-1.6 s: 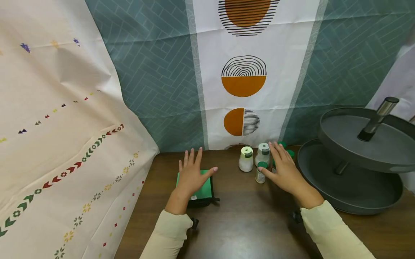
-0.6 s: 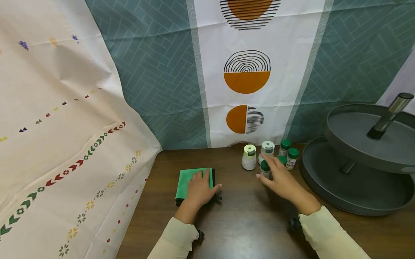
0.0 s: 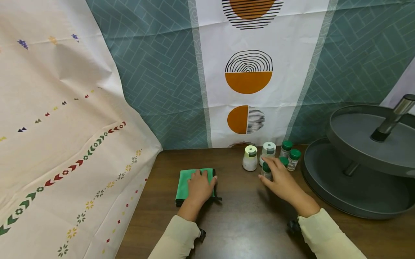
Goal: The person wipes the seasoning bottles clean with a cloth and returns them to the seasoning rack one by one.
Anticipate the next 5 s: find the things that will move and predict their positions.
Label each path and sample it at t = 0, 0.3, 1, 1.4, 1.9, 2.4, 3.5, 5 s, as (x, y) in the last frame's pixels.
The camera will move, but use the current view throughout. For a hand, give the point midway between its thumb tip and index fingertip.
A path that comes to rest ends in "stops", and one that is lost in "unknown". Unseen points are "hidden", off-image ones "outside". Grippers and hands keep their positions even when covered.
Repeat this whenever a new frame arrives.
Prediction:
green cloth with black trim: (192, 184) (192, 184) (192, 184) (198, 184) (196, 182) (194, 173) (213, 174) (205, 183)
left hand: (209, 175) (200, 175) (185, 175) (180, 177) (181, 175) (185, 163) (202, 168) (221, 199)

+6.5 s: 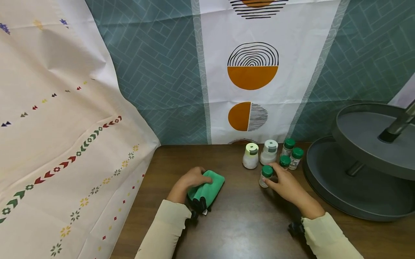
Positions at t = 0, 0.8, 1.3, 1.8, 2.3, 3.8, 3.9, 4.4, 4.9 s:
green cloth with black trim: (207, 190) (218, 179) (226, 184) (225, 185) (224, 187) stops
green-capped bottle of pale seasoning: (266, 176) (264, 173) (261, 174) (260, 175) (258, 176) (256, 179) (255, 180) (254, 182) (257, 179)
left hand: (208, 177) (217, 165) (231, 162) (233, 166) (233, 172) (232, 170) (231, 169) (231, 169) (233, 172)
right hand: (263, 173) (258, 168) (252, 171) (251, 174) (249, 175) (247, 177) (246, 179) (244, 181) (248, 178)

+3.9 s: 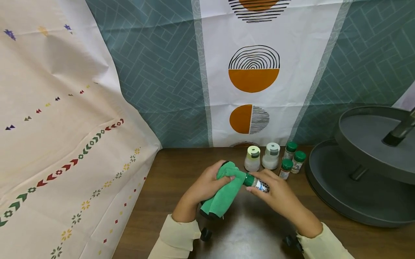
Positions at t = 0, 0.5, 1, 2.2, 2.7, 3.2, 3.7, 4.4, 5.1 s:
green cloth with black trim: (224, 190) (224, 190) (224, 192) (232, 187) (244, 190) (254, 206) (246, 197) (252, 203) (248, 199)
green-capped bottle of pale seasoning: (257, 183) (256, 185) (259, 183) (260, 187) (262, 188) (271, 181) (264, 184) (269, 181) (265, 184)
left hand: (233, 172) (232, 172) (234, 175) (237, 170) (246, 178) (259, 194) (251, 181) (258, 187) (253, 182)
right hand: (247, 182) (246, 185) (249, 181) (250, 177) (257, 171) (268, 166) (262, 167) (271, 164) (263, 168)

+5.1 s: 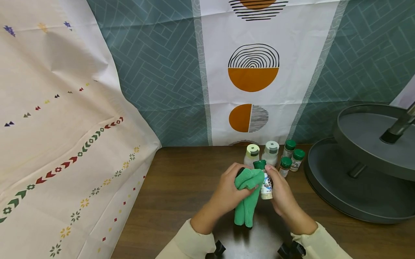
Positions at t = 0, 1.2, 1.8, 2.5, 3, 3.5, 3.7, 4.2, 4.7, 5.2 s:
green cloth with black trim: (248, 195) (251, 198) (244, 191) (253, 201) (243, 190) (254, 201) (256, 205) (248, 194) (249, 195) (254, 202)
green-capped bottle of pale seasoning: (265, 181) (268, 178) (264, 183) (271, 176) (262, 180) (268, 170) (268, 171) (263, 178) (265, 176) (267, 173)
left hand: (253, 178) (257, 182) (249, 174) (260, 185) (247, 172) (260, 184) (262, 187) (252, 175) (253, 176) (260, 185)
right hand: (263, 165) (265, 163) (259, 166) (271, 162) (261, 164) (266, 161) (269, 160) (262, 163) (261, 163) (268, 159)

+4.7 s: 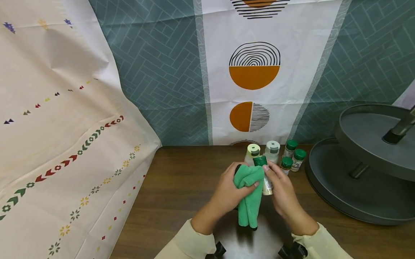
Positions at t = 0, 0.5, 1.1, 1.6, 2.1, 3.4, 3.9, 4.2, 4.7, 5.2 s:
green cloth with black trim: (249, 194) (254, 202) (242, 186) (240, 185) (242, 189) (244, 191) (246, 195) (246, 195) (245, 192) (247, 196)
green-capped bottle of pale seasoning: (265, 176) (267, 172) (258, 175) (262, 171) (276, 161) stops
left hand: (253, 175) (261, 185) (243, 166) (243, 165) (247, 171) (248, 172) (251, 178) (252, 178) (250, 174) (255, 180)
right hand: (261, 162) (269, 159) (257, 163) (264, 161) (280, 155) (272, 160) (274, 158) (272, 159) (272, 159) (275, 158)

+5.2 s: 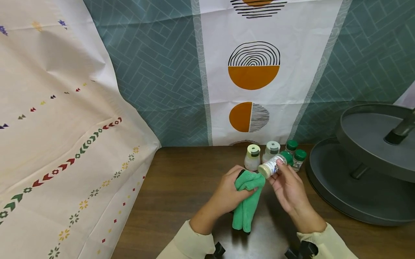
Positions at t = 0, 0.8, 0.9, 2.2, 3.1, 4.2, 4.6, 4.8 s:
green cloth with black trim: (247, 199) (244, 193) (245, 193) (244, 196) (224, 190) (226, 195) stops
green-capped bottle of pale seasoning: (275, 165) (273, 165) (273, 165) (273, 164) (305, 157) (333, 168) (333, 174) (331, 175)
left hand: (255, 182) (249, 174) (248, 174) (246, 178) (223, 175) (224, 180) stops
right hand: (275, 160) (271, 161) (272, 161) (271, 158) (301, 153) (331, 169) (334, 173) (333, 172)

